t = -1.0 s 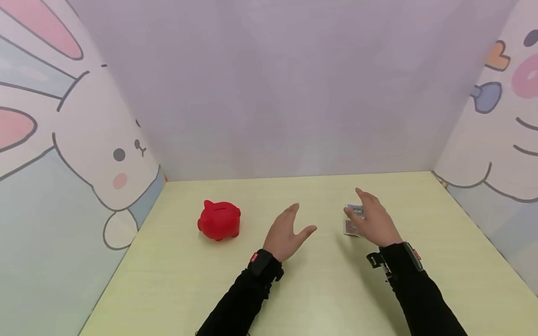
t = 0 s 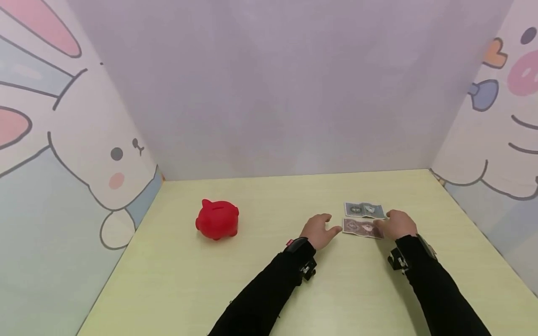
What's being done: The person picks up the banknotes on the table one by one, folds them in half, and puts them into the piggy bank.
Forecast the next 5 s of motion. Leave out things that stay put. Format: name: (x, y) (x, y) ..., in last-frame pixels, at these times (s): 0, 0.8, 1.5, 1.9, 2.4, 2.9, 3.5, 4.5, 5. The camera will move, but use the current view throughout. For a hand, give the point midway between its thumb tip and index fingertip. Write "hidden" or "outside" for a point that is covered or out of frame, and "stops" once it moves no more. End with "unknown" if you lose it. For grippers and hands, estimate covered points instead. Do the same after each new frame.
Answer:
pinkish-brown banknote: (363, 228) (365, 228) (363, 232) (361, 233) (353, 232) (338, 219) (315, 213) (288, 215) (284, 212)
left hand: (339, 222) (347, 224) (348, 227) (349, 223) (336, 226) (324, 214) (304, 210) (276, 212) (274, 211)
right hand: (381, 218) (385, 226) (383, 231) (378, 229) (370, 223) (357, 211) (334, 213) (312, 213) (310, 213)

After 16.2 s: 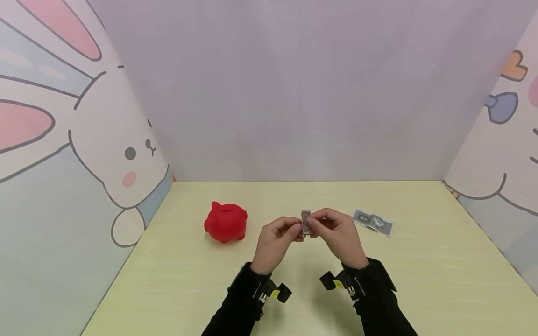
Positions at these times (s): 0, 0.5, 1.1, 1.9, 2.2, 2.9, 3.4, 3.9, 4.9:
left hand: (306, 225) (307, 226) (307, 227) (307, 228) (307, 229) (309, 231) (311, 232) (309, 232) (249, 203)

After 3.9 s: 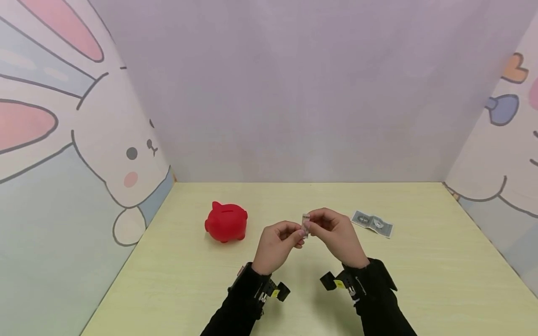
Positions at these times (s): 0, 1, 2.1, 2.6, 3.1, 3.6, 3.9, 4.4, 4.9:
red piggy bank: (227, 222) (227, 222) (227, 222) (229, 222) (236, 225) (248, 229) (258, 232) (275, 240) (291, 248)
left hand: (308, 232) (250, 202) (220, 210) (225, 214) (233, 216) (246, 220) (255, 223) (272, 231) (290, 239)

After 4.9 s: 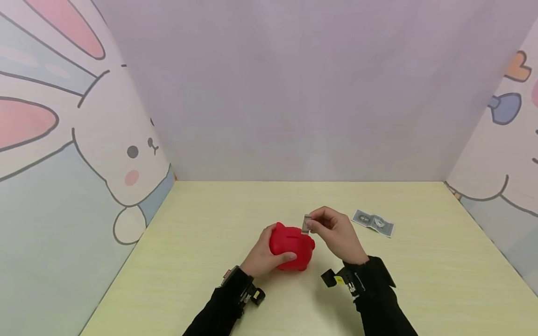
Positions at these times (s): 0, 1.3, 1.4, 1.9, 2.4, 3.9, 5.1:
pinkish-brown banknote: (306, 224) (296, 233) (297, 235) (296, 237) (296, 240) hidden hidden
right hand: (309, 222) (298, 232) (298, 233) (297, 238) (299, 242) (298, 240) (299, 245)

